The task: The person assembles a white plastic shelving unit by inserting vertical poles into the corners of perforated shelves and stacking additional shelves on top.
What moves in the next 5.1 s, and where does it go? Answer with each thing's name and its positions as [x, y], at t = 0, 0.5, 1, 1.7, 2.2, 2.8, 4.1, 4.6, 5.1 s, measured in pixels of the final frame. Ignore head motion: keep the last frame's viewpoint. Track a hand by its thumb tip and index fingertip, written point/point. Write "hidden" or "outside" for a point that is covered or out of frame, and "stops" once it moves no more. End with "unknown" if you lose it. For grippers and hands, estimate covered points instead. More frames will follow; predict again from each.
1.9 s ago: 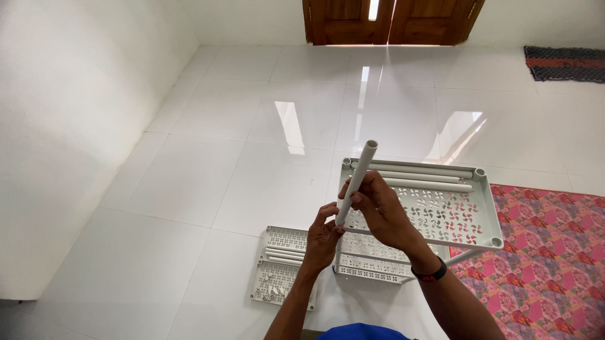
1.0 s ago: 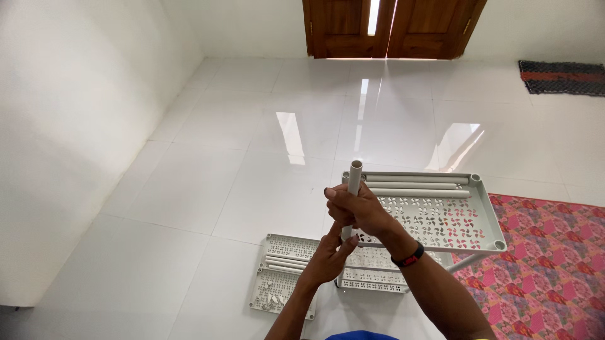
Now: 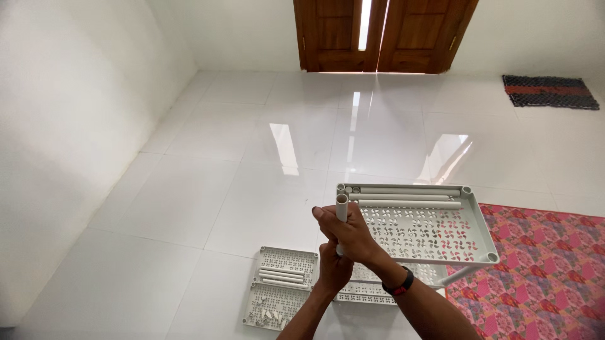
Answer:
right hand: [318, 211]/[338, 235] [318, 227]/[345, 237] [316, 217]/[335, 241] [313, 227]/[337, 247] [312, 233]/[336, 244] [322, 221]/[340, 244] [312, 221]/[333, 241] [314, 220]/[335, 240] [310, 229]/[332, 245]

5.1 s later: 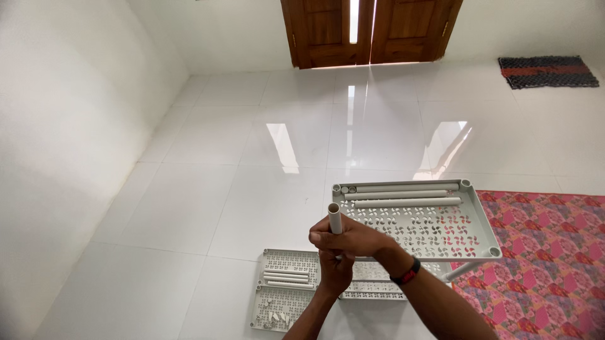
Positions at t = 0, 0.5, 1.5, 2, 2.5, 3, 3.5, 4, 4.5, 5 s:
white plastic pole: [337, 230] [334, 232] [326, 209] [331, 203] stops
left hand: [350, 246]/[350, 253] [353, 247]/[351, 249] [352, 228]/[343, 224] [342, 225]/[341, 234] [351, 227]/[346, 226] [344, 225]/[343, 238] [352, 227]/[348, 232] [343, 223]/[343, 233] [351, 228]/[344, 234] [344, 224]/[344, 234]
right hand: [310, 233]/[333, 248] [313, 217]/[326, 244] [311, 192]/[322, 220] [309, 207]/[330, 218] [313, 189]/[320, 214] [316, 205]/[334, 216] [315, 189]/[324, 214] [307, 200]/[330, 214] [313, 189]/[323, 214] [306, 201]/[329, 219]

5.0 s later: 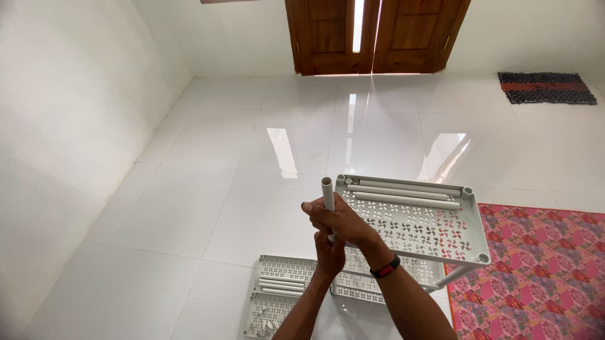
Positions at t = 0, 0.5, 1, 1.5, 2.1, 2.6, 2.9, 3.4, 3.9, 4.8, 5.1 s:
white plastic shelving unit: [406, 225] [406, 222] [404, 221] [406, 223] [404, 224] [405, 223] [404, 222] [404, 224] [398, 226] [373, 229] [368, 231]
white plastic pole: [330, 208] [332, 206] [329, 202] [330, 203] [329, 203] [327, 203] [325, 202] [323, 210] [334, 148] stops
white plastic pole: [407, 200] [407, 200] [407, 200] [407, 200] [407, 200] [407, 200] [407, 200] [407, 200] [404, 197] [421, 196] [424, 213]
left hand: [343, 228]/[343, 239] [342, 227]/[342, 235] [341, 228]/[343, 235] [341, 228]/[341, 235] [341, 229]/[341, 237] [343, 230]/[343, 238] [339, 229]/[339, 238] [351, 234]/[344, 230] [343, 226]/[334, 206] [318, 198]/[328, 176] [317, 183]/[329, 163]
right hand: [306, 203]/[328, 222] [303, 207]/[327, 219] [303, 197]/[324, 217] [304, 205]/[328, 220] [305, 199]/[325, 220] [307, 196]/[319, 221] [307, 213]/[327, 222] [312, 191]/[320, 218] [370, 196]/[376, 192] [421, 209]/[428, 194] [422, 216]/[428, 217]

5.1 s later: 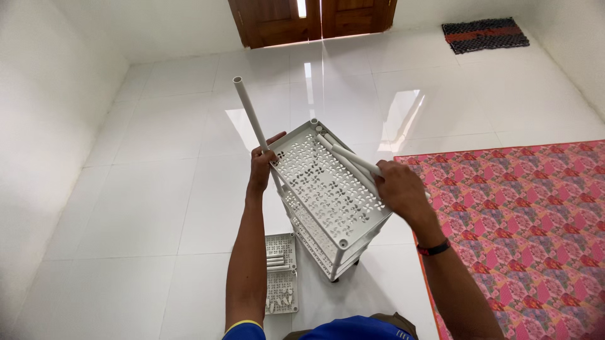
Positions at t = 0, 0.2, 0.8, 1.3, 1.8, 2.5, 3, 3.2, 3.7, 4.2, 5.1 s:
white plastic shelving unit: [329, 196] [328, 198] [326, 193] [325, 196] [330, 188] [331, 185] stops
white plastic pole: [376, 171] [376, 176] [374, 168] [372, 171] [376, 165] [364, 199] [349, 205] [340, 212] [335, 222] stops
left hand: [274, 159]/[284, 137] [275, 148]/[279, 141] [285, 159]/[260, 147] [334, 221]/[305, 199] [336, 222]/[328, 199] [324, 224]/[305, 197] [326, 225]/[304, 199] [325, 226]/[303, 201] [324, 223]/[341, 227] [326, 229]/[342, 248] [324, 232]/[341, 245]
right hand: [376, 174]/[382, 174] [373, 179]/[377, 179] [372, 170]/[375, 170] [372, 176]/[376, 177] [375, 168]/[381, 171] [343, 190]/[347, 215] [330, 200]/[339, 226] [320, 210]/[331, 232] [315, 217]/[331, 237] [318, 213]/[328, 240] [319, 210]/[329, 237]

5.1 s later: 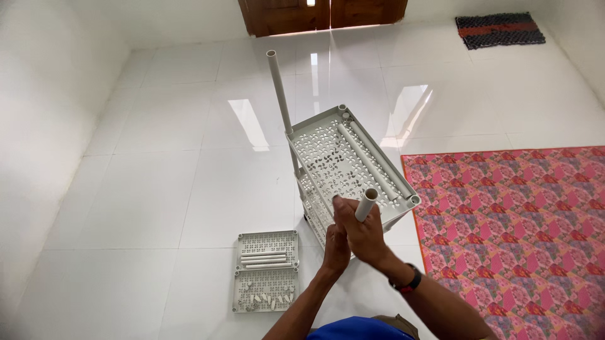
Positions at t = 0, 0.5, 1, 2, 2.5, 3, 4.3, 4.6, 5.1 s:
left hand: [337, 224]/[353, 237] [343, 221]/[356, 232] [342, 217]/[354, 231] [340, 206]/[356, 220] [352, 216]/[350, 225] [336, 208]/[356, 213] [346, 209]/[351, 224] stops
right hand: [337, 202]/[347, 228] [341, 229]/[361, 230] [337, 196]/[351, 224] [332, 203]/[348, 225] [346, 220]/[363, 220] [333, 195]/[345, 222] [339, 215]/[359, 216] [331, 208]/[355, 222] [338, 216]/[360, 217]

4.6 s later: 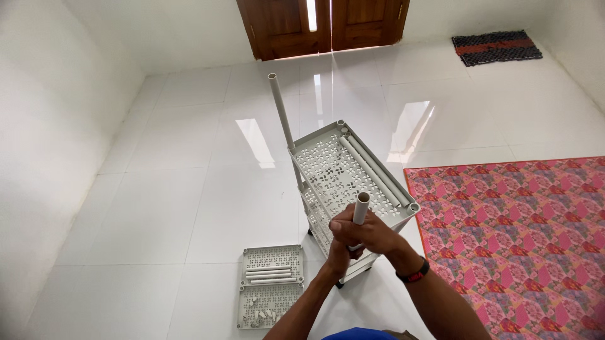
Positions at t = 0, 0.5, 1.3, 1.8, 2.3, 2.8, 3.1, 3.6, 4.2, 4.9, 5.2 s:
white plastic shelving unit: [348, 189] [348, 189] [348, 189] [347, 192] [346, 189] [344, 191] [345, 194] [350, 189] [360, 191] stops
white plastic pole: [358, 221] [359, 222] [358, 222] [358, 223] [358, 221] [304, 173] stops
white plastic pole: [369, 171] [369, 171] [369, 171] [369, 171] [369, 171] [369, 171] [369, 171] [369, 171] [369, 171] [380, 185] [387, 170]
left hand: [346, 223]/[359, 238] [351, 224]/[358, 240] [346, 223]/[359, 239] [341, 223]/[361, 236] [342, 221]/[356, 237] [347, 227]/[348, 243] [347, 229]/[346, 247] [305, 199]/[318, 208] [290, 183]/[301, 196] [345, 237]/[364, 246] [346, 228]/[352, 244]
right hand: [331, 221]/[356, 234] [338, 229]/[361, 230] [335, 224]/[351, 239] [334, 216]/[351, 238] [334, 217]/[344, 230] [383, 169]/[384, 170] [384, 174]/[378, 176] [384, 196]/[384, 191] [368, 214]/[406, 193] [374, 203]/[365, 195] [366, 184]/[362, 175]

